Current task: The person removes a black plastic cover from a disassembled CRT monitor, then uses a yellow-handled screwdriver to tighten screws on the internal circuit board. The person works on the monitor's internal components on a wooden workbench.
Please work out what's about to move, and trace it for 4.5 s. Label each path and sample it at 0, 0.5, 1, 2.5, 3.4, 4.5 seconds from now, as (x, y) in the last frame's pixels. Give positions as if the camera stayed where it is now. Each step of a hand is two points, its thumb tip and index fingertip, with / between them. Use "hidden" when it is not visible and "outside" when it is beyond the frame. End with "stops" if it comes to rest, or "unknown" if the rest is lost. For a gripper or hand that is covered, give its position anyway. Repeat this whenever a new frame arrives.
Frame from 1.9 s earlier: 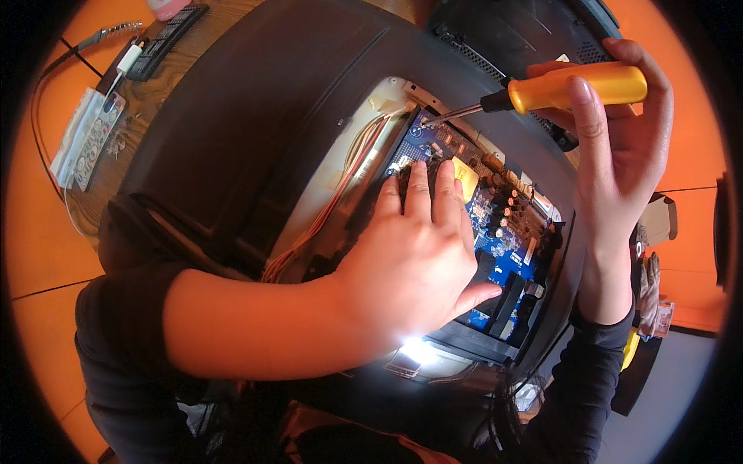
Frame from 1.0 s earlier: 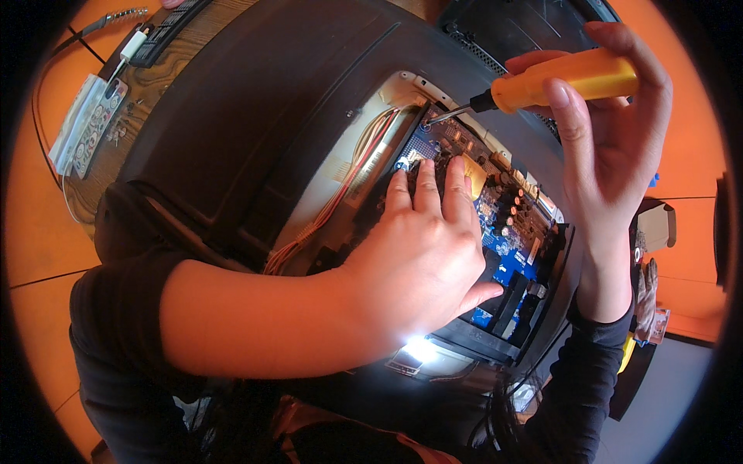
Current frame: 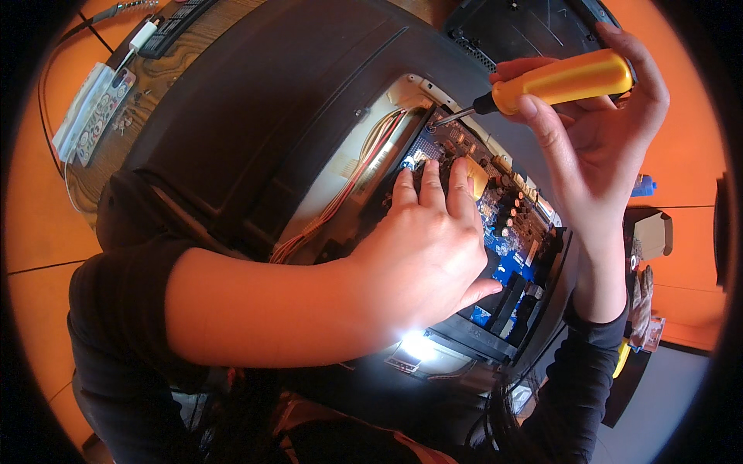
yellow-handled screwdriver: (533, 89) (522, 63) (530, 70) (530, 71) (525, 68) (512, 57)
right hand: (523, 99)/(589, 13) (500, 63)/outside (512, 61)/outside (584, 57)/(596, 10) (532, 51)/outside (504, 69)/outside

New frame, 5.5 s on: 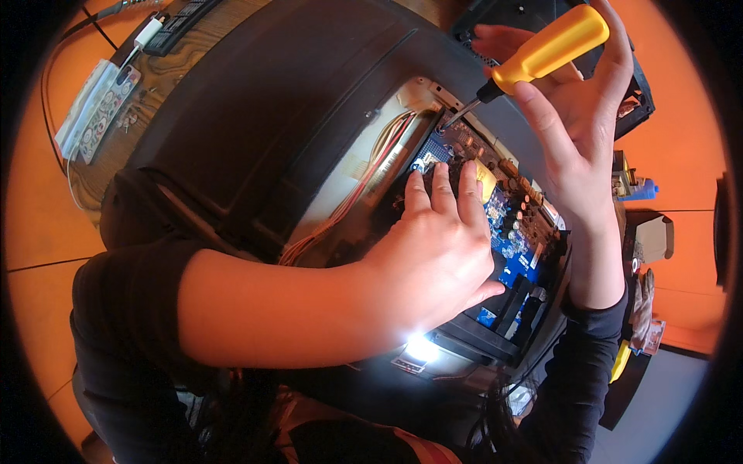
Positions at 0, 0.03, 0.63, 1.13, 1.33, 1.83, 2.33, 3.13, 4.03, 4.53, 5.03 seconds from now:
right hand: (503, 66)/outside (507, 62)/outside (507, 69)/outside (490, 32)/outside (494, 38)/outside (492, 56)/outside (508, 78)/(607, 1) (529, 72)/(603, 1) (517, 78)/outside (524, 73)/outside (507, 84)/(573, 3)

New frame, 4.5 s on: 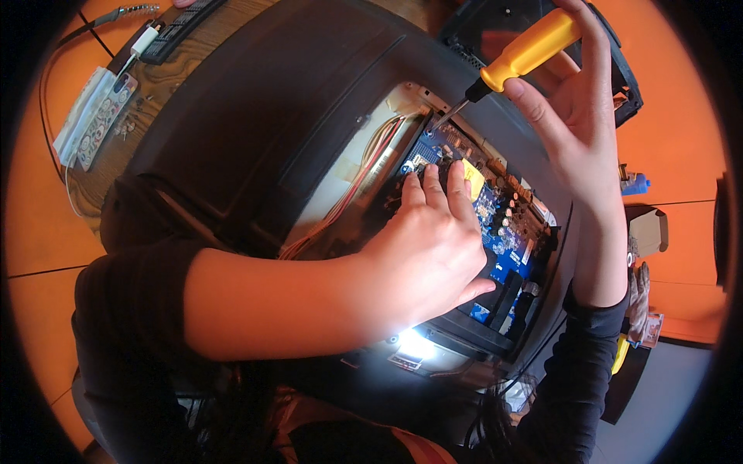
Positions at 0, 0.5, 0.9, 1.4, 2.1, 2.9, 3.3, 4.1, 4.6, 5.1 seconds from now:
yellow-handled screwdriver: (513, 61) (512, 71) (633, 128) (603, 227) hidden hidden hidden (636, 267) (639, 276) (612, 229)
left hand: (474, 278)/(453, 184) (473, 275)/(451, 184) (371, 180)/(390, 97) (252, 183)/(247, 168) (277, 219)/(244, 181) unknown
right hand: (505, 75)/outside (489, 86)/(551, 4) (646, 148)/(651, 125) (582, 212)/(577, 192) (537, 190)/(532, 177) (526, 186)/(521, 173) (531, 192)/(526, 179) (640, 272)/(638, 253) (629, 272)/(625, 271) (603, 230)/(608, 232)

